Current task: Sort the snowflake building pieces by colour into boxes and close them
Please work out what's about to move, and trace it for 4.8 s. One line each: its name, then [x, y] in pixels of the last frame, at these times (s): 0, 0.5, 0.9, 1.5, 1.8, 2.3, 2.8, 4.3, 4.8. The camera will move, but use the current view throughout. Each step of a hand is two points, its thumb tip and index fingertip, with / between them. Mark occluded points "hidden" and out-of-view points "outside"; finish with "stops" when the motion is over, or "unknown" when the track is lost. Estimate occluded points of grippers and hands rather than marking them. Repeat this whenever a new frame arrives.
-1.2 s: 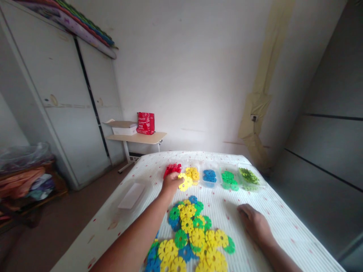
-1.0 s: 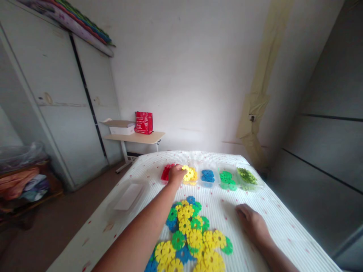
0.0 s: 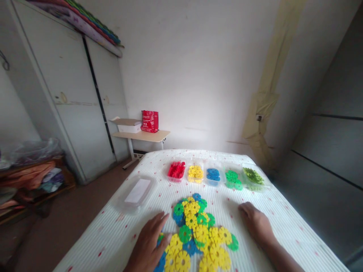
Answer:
blue snowflake piece: [196, 196] [196, 196] [196, 196] [198, 198] [199, 198] [202, 195] [214, 171] hidden hidden
green snowflake piece: [233, 243] [233, 243] [233, 243] [233, 243] [233, 243] [233, 243] [233, 243] [236, 238] [240, 216]
green snowflake piece: [185, 233] [197, 234] [199, 238] stops
pile of mixed snowflake pieces: [194, 236] [205, 235] [201, 236] stops
left hand: [165, 234]/[167, 216] [198, 231]/[197, 213] [176, 207]/[179, 202] [174, 208]/[177, 204] stops
right hand: [243, 211]/[240, 214] [243, 211]/[240, 214] [218, 195]/[212, 194] [199, 202]/[196, 196] [201, 203]/[197, 198] [206, 197]/[205, 193] [220, 172]/[218, 168] [240, 246]/[234, 235] [243, 219]/[239, 218]

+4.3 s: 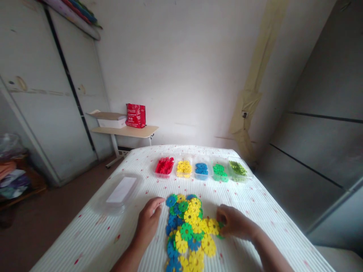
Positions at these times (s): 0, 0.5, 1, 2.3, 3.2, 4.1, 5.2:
green snowflake piece: [221, 227] [225, 206] [195, 226] hidden hidden hidden hidden
yellow snowflake piece: [181, 198] [181, 198] [181, 198] [181, 198] [179, 199] [187, 215] [184, 189]
yellow snowflake piece: hidden hidden hidden [191, 217] [191, 217] [190, 219] [185, 191]
left hand: [161, 206]/[164, 201] [161, 206]/[164, 201] [160, 207]/[165, 201] [160, 206]/[165, 202] [176, 200]/[181, 198] [185, 219]/[195, 216] [185, 188]/[185, 187]
right hand: [225, 233]/[219, 224] [227, 208]/[224, 207] [197, 234]/[189, 227] [228, 180]/[226, 183] [226, 193]/[224, 195] stops

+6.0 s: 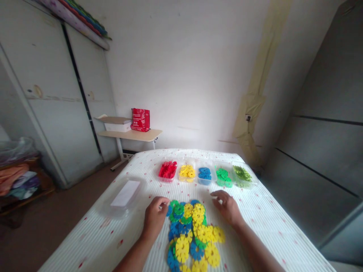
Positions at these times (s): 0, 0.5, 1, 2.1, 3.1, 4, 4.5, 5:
blue snowflake piece: [195, 203] [195, 203] [194, 203] hidden [184, 205] hidden hidden hidden
left hand: [166, 205]/[169, 203] [165, 205]/[169, 204] [165, 205]/[169, 204] [164, 205]/[169, 204] [164, 205]/[168, 203] [172, 212]/[176, 199] [171, 222]/[177, 200] [171, 225]/[178, 202]
right hand: [215, 200]/[211, 198] [211, 213]/[207, 215] [197, 208]/[194, 201] [201, 203]/[197, 206] [185, 210]/[182, 208] [230, 195]/[227, 195] [216, 199]/[212, 198] [206, 204]/[203, 194]

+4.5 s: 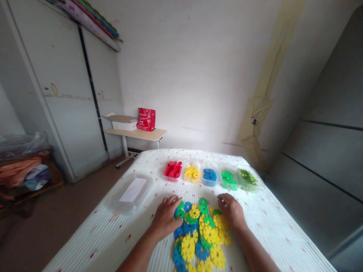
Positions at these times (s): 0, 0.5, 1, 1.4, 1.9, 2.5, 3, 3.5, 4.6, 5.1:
green snowflake piece: [203, 202] [203, 202] [204, 204] [211, 203] hidden hidden hidden hidden hidden hidden
yellow snowflake piece: [195, 212] [195, 212] [195, 212] [195, 212] [195, 212] [195, 213] [193, 202] [192, 170] hidden hidden
left hand: [177, 220]/[182, 200] [177, 224]/[184, 202] [176, 223]/[183, 201] [176, 222]/[183, 202] [175, 223]/[182, 201] [193, 221]/[203, 209] [192, 206]/[197, 205] [192, 171]/[189, 166] [169, 203]/[172, 201] [169, 202]/[172, 201]
right hand: [221, 201]/[217, 200] [211, 205]/[208, 195] [205, 212]/[202, 199] [214, 205]/[209, 201] [240, 181]/[239, 175] [239, 203]/[236, 203] [240, 204]/[236, 203] [240, 204]/[236, 203] [232, 219]/[227, 220] [223, 214]/[222, 211]

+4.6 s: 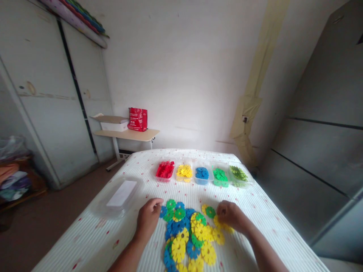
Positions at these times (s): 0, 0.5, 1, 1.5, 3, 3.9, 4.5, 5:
green snowflake piece: [210, 212] [210, 209] [206, 216] [219, 185] hidden hidden hidden hidden
green snowflake piece: [201, 218] [201, 218] [201, 218] [220, 187] hidden hidden hidden hidden
yellow snowflake piece: [196, 218] [196, 218] [196, 218] [196, 218] [196, 218] [198, 214] [189, 170] hidden
left hand: [160, 204]/[163, 202] [160, 204]/[164, 202] [160, 204]/[163, 203] [160, 204]/[164, 202] [162, 210]/[169, 203] [196, 218]/[197, 212] [188, 177]/[186, 172] [163, 201]/[166, 200]
right hand: [223, 216]/[218, 216] [215, 211]/[213, 209] [207, 221]/[203, 219] [221, 187]/[222, 186] [232, 202]/[229, 201] [232, 201]/[229, 201] [232, 201]/[229, 201] [229, 201]/[225, 201]

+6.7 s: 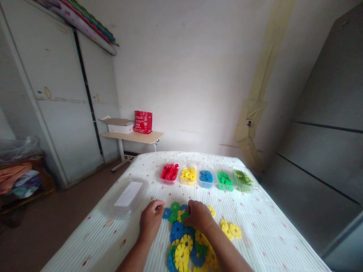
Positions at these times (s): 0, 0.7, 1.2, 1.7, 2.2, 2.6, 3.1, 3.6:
green snowflake piece: [187, 217] [225, 179] hidden hidden hidden hidden hidden hidden
green snowflake piece: [184, 217] [224, 180] hidden hidden hidden hidden hidden hidden
yellow snowflake piece: [180, 216] [180, 216] [180, 216] [180, 216] [184, 214] [211, 210] [212, 212] [186, 173]
yellow snowflake piece: [212, 212] [212, 212] [212, 212] [212, 212] [212, 212] [212, 212] [212, 214] [186, 174]
left hand: [162, 206]/[164, 205] [161, 206]/[164, 205] [171, 211]/[175, 203] [181, 219]/[181, 210] [181, 215]/[186, 214] [208, 209]/[213, 208] [207, 215]/[212, 213] [184, 177]/[186, 171]
right hand: [188, 222]/[189, 213] [228, 177]/[227, 175] [238, 205]/[235, 205] stops

